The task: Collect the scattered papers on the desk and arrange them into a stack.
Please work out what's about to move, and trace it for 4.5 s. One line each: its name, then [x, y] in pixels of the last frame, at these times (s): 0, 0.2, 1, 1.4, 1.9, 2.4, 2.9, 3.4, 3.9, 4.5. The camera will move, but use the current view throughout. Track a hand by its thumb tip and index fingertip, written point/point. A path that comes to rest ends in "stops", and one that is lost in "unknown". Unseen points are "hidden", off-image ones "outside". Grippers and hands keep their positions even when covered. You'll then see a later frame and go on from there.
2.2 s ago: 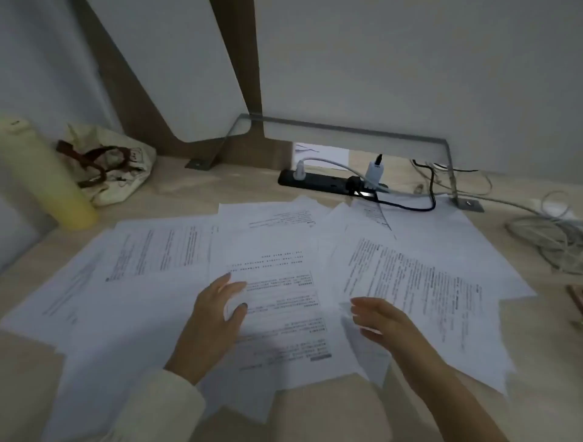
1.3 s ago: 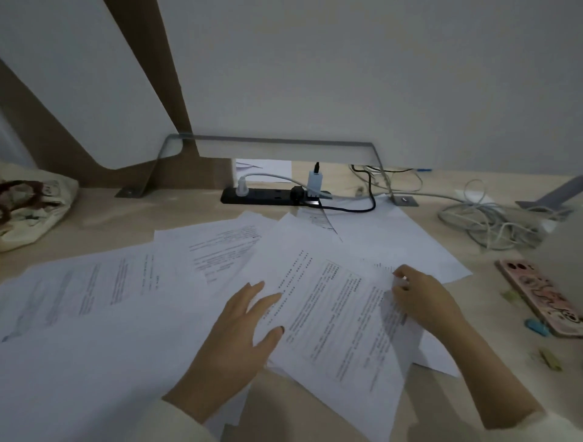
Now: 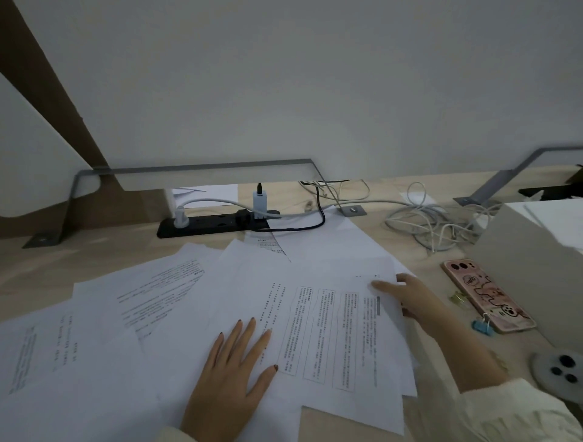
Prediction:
printed sheet with boxed text: [314, 333] [318, 328] [213, 231] [154, 290] [151, 352] [141, 384] [120, 402] [126, 399] [124, 420] hidden
printed sheet with boxed text: hidden hidden [341, 374] [341, 374] [341, 374] [302, 342] [286, 346] [181, 349] [150, 315] [61, 416]
left hand: [268, 361]/[265, 329] [277, 366]/[268, 327] [152, 211]/[149, 204] outside [54, 364]/[69, 341] [53, 395]/[55, 370] [34, 413]/[48, 388] [37, 411]/[47, 389] [25, 412]/[43, 390] [17, 417]/[24, 388]
right hand: [371, 283]/[376, 283] [377, 308]/[366, 302] [337, 155]/[357, 78] [246, 261]/[227, 239] [258, 312]/[250, 318] [224, 337]/[237, 318] [210, 333]/[218, 317] [186, 289]/[189, 299] [246, 315]/[247, 307] [168, 406]/outside

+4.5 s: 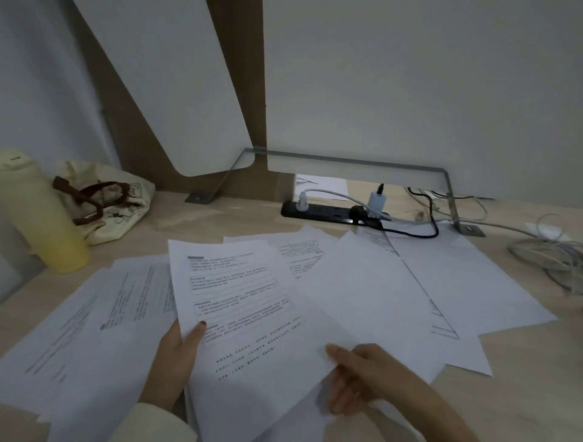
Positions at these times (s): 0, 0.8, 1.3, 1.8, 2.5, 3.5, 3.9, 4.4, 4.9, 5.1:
printed sheet with boxed text: [255, 328] [257, 333] [255, 335] [239, 374] [245, 373] [242, 370] [235, 362] hidden hidden hidden
printed sheet with boxed text: [369, 296] [352, 293] [304, 219] [245, 290] [258, 298] [292, 302] [283, 273] [286, 317] [270, 357] [263, 366]
sheet with dense text: hidden hidden hidden [340, 296] [349, 290] [408, 309] stops
left hand: [204, 321]/[203, 304] [211, 325]/[208, 305] [211, 322]/[206, 301] [217, 314]/[219, 302] [210, 326]/[211, 306] [197, 320]/[191, 300] [186, 316]/[189, 294] [195, 308]/[165, 271] [202, 314]/[222, 315] [216, 324]/[226, 335]
right hand: [322, 351]/[328, 384] [374, 315]/[373, 319] [351, 280]/[326, 252] [292, 351]/[281, 358] [324, 346]/[321, 352] [405, 321]/[409, 305] [355, 329]/[344, 306] [374, 271]/[369, 261] [305, 260]/[305, 261] [293, 267]/[288, 263]

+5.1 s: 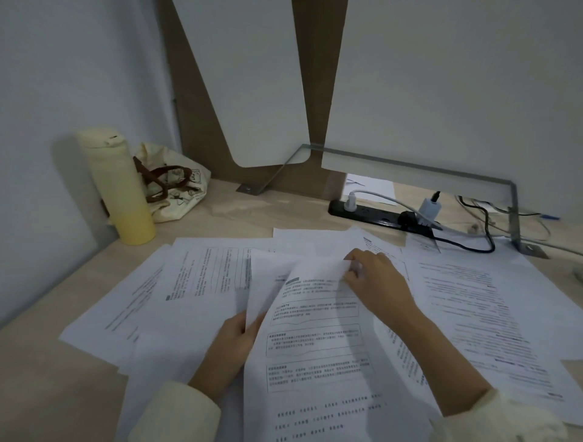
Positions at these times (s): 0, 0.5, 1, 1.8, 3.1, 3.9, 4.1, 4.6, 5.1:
printed sheet with boxed text: [319, 355] [337, 371] [312, 356] [323, 364] hidden hidden hidden hidden hidden
sheet with dense text: [474, 319] [474, 319] [474, 319] [507, 335] [367, 375] [401, 356] [400, 358] [389, 375] [355, 418]
printed sheet with boxed text: [542, 301] [542, 301] [542, 301] [542, 301] [542, 301] [538, 298] [540, 298] [501, 294] [383, 349]
left hand: [275, 309]/[283, 320] [262, 311]/[269, 298] [276, 318]/[273, 299] [275, 320]/[273, 302] [296, 327]/[293, 308] [330, 309]/[327, 292] [331, 311]/[327, 294] [331, 311]/[326, 293] [316, 290]/[319, 282]
right hand: [351, 264]/[344, 260] [381, 300]/[375, 289] [354, 269]/[356, 254] [437, 331]/[439, 312] [391, 321]/[384, 300] [508, 339]/[515, 313] [534, 333]/[527, 323] [573, 300]/outside [490, 377]/[483, 377]

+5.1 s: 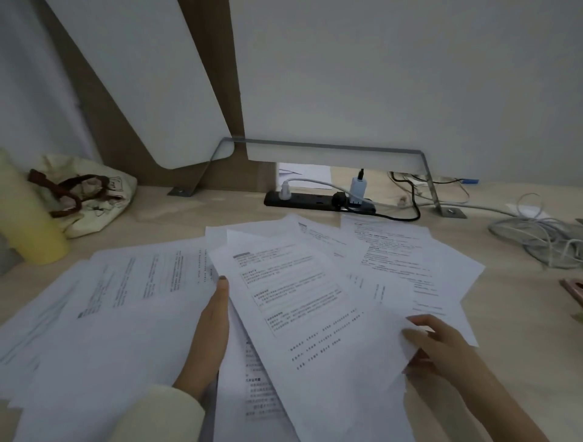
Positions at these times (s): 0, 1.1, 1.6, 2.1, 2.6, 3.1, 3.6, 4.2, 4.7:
printed sheet with boxed text: [305, 324] [308, 330] [307, 329] [312, 338] [307, 370] hidden hidden hidden hidden
sheets with dense text: [410, 264] [410, 264] [406, 265] [465, 245] [396, 201] [327, 295] [303, 305] [296, 307] [264, 381]
sheaf of printed papers: hidden hidden hidden hidden hidden hidden hidden [378, 227] [308, 306]
left hand: [227, 276]/[239, 270] [252, 300]/[242, 287] [251, 300]/[244, 288] [252, 300]/[247, 287] [249, 300]/[230, 261] [248, 289]/[260, 298] [251, 304]/[234, 272] [250, 295]/[262, 291] [252, 304]/[256, 291]
right hand: [405, 331]/[398, 331] [467, 300]/[467, 303] [427, 293]/[425, 289] [533, 238]/[520, 235] [470, 240]/[458, 230] [386, 303]/[373, 290] [348, 310]/[335, 318] [407, 292]/[366, 247] [276, 360]/[256, 352]

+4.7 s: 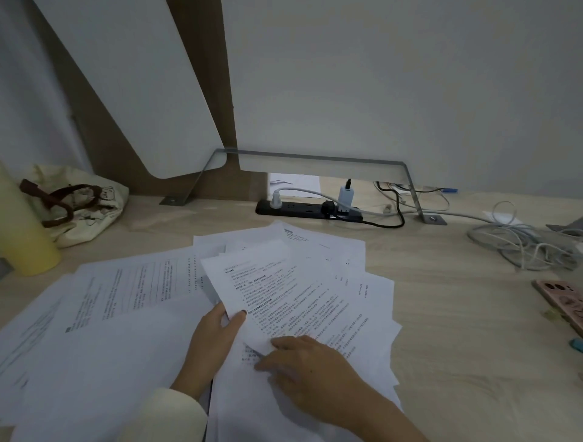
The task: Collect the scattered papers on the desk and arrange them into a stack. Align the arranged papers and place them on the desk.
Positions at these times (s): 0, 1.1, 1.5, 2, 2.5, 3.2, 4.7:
sheaf of printed papers: [301, 310] [329, 201] [325, 225] [322, 237] [331, 225] [363, 250] [432, 335]
left hand: [246, 309]/[250, 296] [262, 201]/[248, 169] [268, 232]/[257, 216] [273, 223]/[265, 210] [280, 251]/[277, 236] [303, 278]/[304, 269] [420, 325]/[407, 339]
right hand: [271, 361]/[252, 355] [364, 230]/[351, 211] [359, 244]/[346, 225] [370, 231]/[356, 217] [374, 246]/[360, 236] [382, 286]/[370, 270] [470, 305]/[460, 287]

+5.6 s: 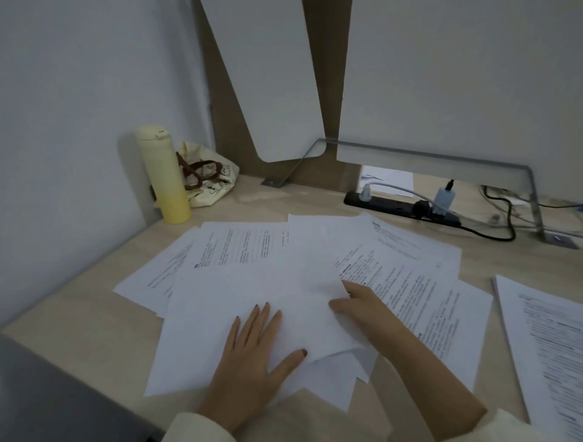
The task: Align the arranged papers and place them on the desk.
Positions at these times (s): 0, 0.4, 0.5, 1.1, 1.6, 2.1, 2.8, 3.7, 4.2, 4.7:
sheet with dense text: [255, 314] [237, 226] [249, 269] [273, 295] [262, 304] [249, 299] [232, 279] hidden hidden hidden
sheet with dense text: [414, 310] [414, 310] [414, 310] [414, 310] [400, 287] [340, 253] [291, 276] [255, 304] [252, 309] [254, 346]
printed sheet with boxed text: [241, 244] [241, 244] [241, 244] [241, 244] [241, 244] [241, 244] [241, 244] [245, 228] [317, 194] [275, 269]
left hand: [302, 355]/[279, 299] [159, 225]/[228, 217] [156, 239]/[224, 226] [234, 309]/[233, 276] [220, 299]/[225, 283] [211, 306]/[213, 283] [205, 284]/[212, 275] [203, 308]/[208, 282] [199, 314]/[204, 292] [221, 274]/[234, 274]
right hand: [332, 304]/[318, 295] [340, 252]/[314, 242] [337, 290]/[308, 277] [374, 340]/[380, 294] [389, 326]/[389, 298] [369, 274]/[362, 263] [224, 291]/[221, 291] [307, 252]/[305, 262] [357, 193]/[348, 200] [338, 288]/[337, 292]

